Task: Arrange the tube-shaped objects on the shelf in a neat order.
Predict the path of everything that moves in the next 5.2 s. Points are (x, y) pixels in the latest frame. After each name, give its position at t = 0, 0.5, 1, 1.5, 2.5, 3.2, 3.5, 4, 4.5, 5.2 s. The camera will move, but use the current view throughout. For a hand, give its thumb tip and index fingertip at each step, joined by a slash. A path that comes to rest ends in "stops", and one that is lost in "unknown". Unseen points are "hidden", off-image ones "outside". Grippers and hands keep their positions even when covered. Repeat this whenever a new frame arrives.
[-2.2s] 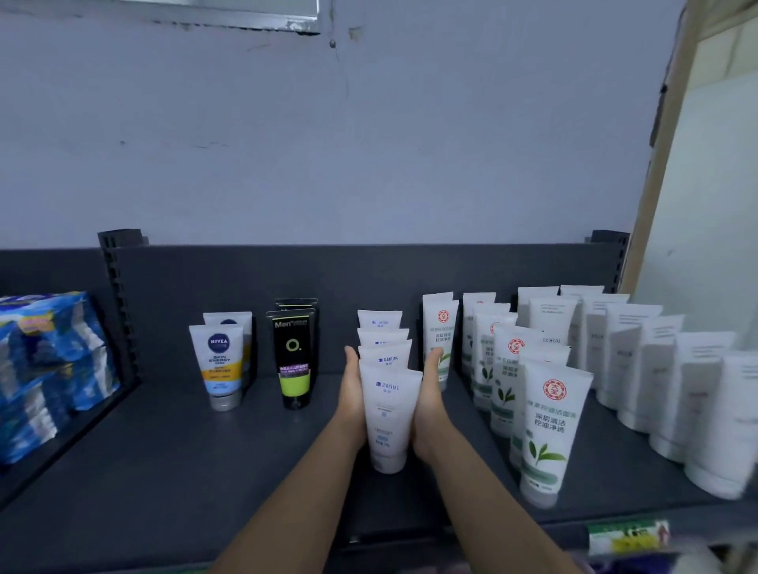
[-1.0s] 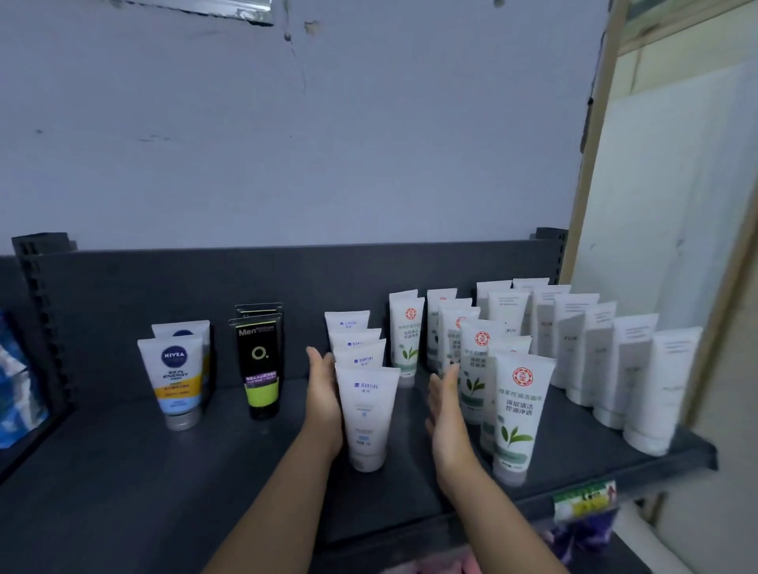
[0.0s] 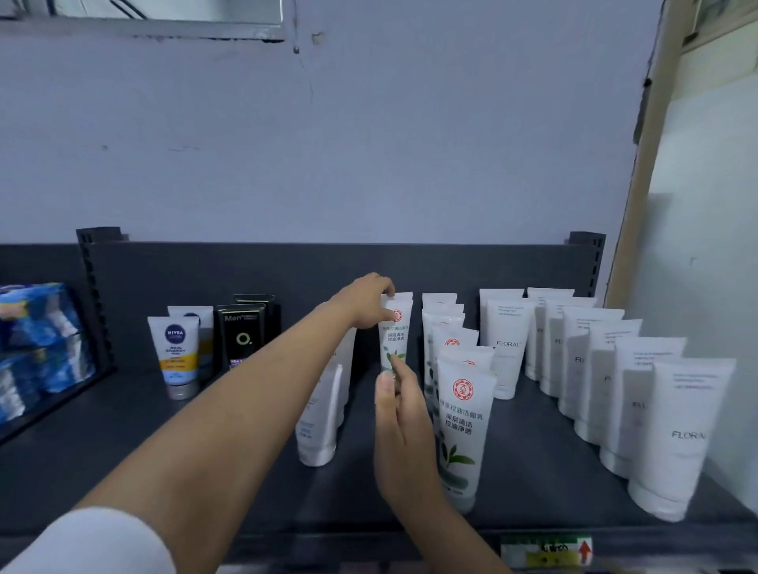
white tube with green leaf print: (462, 436) (462, 436) (428, 430) (389, 358) (401, 356) (404, 328) (406, 316) stops
white tube with teal seaweed print: (467, 356) (467, 356) (467, 356) (461, 408) (458, 407) (408, 405) (399, 378) stops
white tube with green leaf print: (450, 340) (450, 340) (450, 340) (450, 340) (450, 340) (450, 340) (450, 382) stops
left hand: (398, 314)/(390, 296) (397, 297)/(390, 279) (446, 403)/(443, 387) (399, 334)/(394, 324) (403, 337)/(403, 311) (417, 357)/(421, 330) (395, 346)/(393, 322) (434, 296)/(437, 288) (457, 324)/(452, 316) (443, 306)/(442, 306)
right hand: (384, 371)/(388, 346) (463, 428)/(501, 398) (429, 459)/(435, 430) (425, 439)/(471, 390) (430, 445)/(460, 419) (468, 389)/(477, 391) (441, 397)/(451, 385) (431, 390)/(468, 350) (423, 393)/(455, 356) (423, 398)/(457, 365)

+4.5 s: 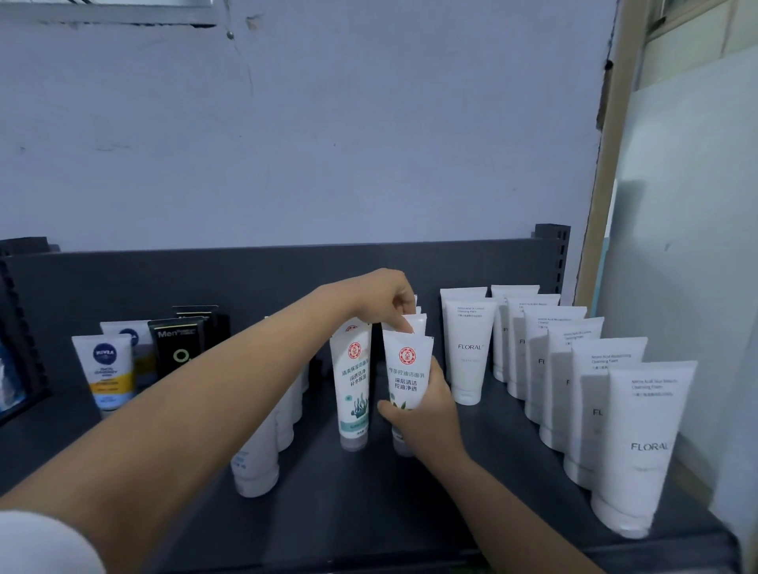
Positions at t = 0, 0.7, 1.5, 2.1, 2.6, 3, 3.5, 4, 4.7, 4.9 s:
white tube with teal seaweed print: (352, 388) (352, 388) (352, 386) (349, 394) (346, 392) (390, 397) stops
white tube with green leaf print: (406, 391) (408, 391) (409, 391) (410, 390) (410, 389) (421, 385) stops
white FLORAL tube: (469, 350) (469, 350) (469, 350) (469, 350) (469, 350) (469, 350) (474, 348) (478, 349) (496, 356) (544, 311)
left hand: (412, 330)/(408, 320) (399, 310)/(399, 309) (361, 320)/(355, 315) (341, 351)/(343, 337) (344, 348)/(346, 336) (394, 300)/(401, 276) (474, 319)/(462, 295) (474, 303)/(463, 289) (492, 290)/(474, 272) (507, 268)/(513, 273)
right hand: (375, 407)/(414, 363) (378, 411)/(417, 371) (376, 415)/(414, 379) (376, 420)/(416, 385) (367, 422)/(428, 382) (394, 433)/(474, 367) (442, 441)/(487, 384) (425, 438)/(473, 385) (449, 420)/(455, 369) (553, 427)/(572, 385)

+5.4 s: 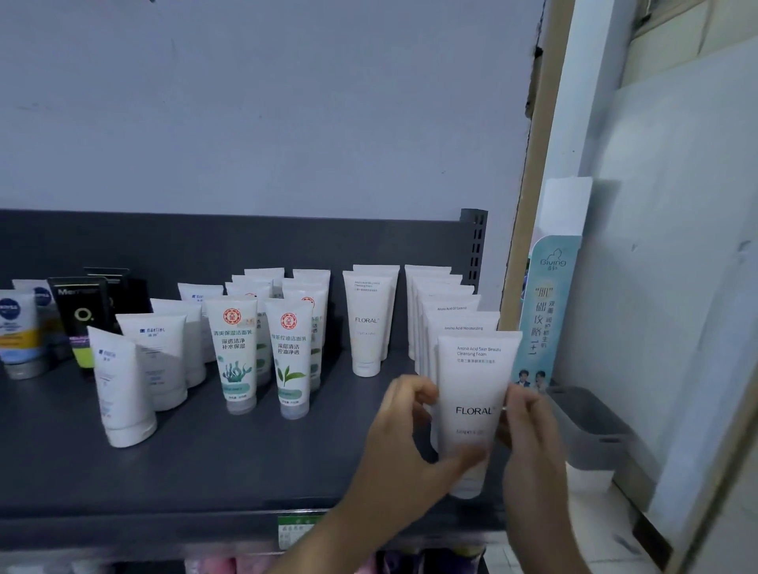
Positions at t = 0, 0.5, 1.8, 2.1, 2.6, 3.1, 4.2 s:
white FLORAL tube: (473, 413) (386, 373) (369, 293) stops
white FLORAL tube: (457, 322) (457, 322) (446, 384) (390, 368) (365, 356) stops
white FLORAL tube: (448, 303) (448, 303) (448, 303) (448, 303) (448, 354) stops
left hand: (488, 446)/(446, 399) (393, 405)/(383, 368) (404, 377)/(393, 338) (397, 392)/(389, 350) (371, 375)/(361, 330) (437, 402)/(428, 346) (417, 332)/(449, 339)
right hand: (512, 389)/(494, 395) (454, 413)/(490, 388) (415, 437)/(445, 405) (379, 427)/(398, 395) (397, 412)/(443, 370) (486, 319)/(473, 322) (472, 315)/(431, 319)

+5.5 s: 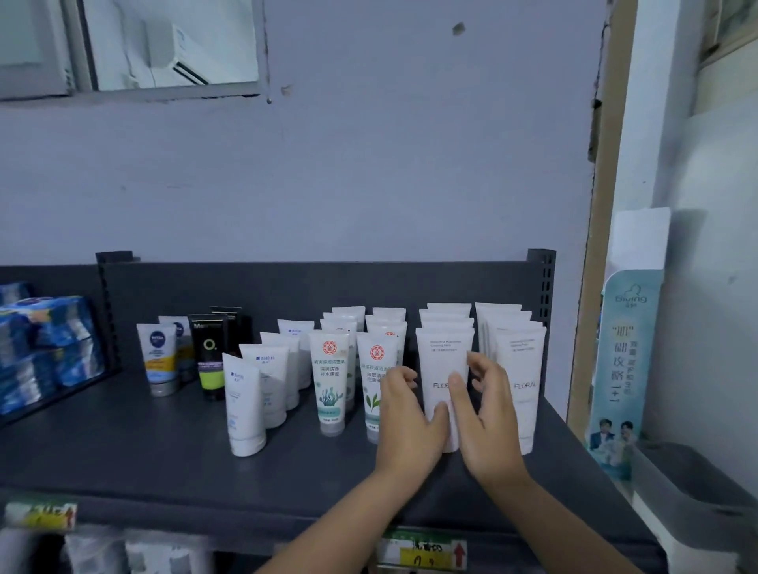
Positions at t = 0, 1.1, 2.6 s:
left hand: (447, 399)/(423, 377) (269, 414)/(220, 366) (220, 364)/(267, 369)
right hand: (454, 375)/(463, 353) (353, 393)/(407, 340) (252, 367)/(271, 361)

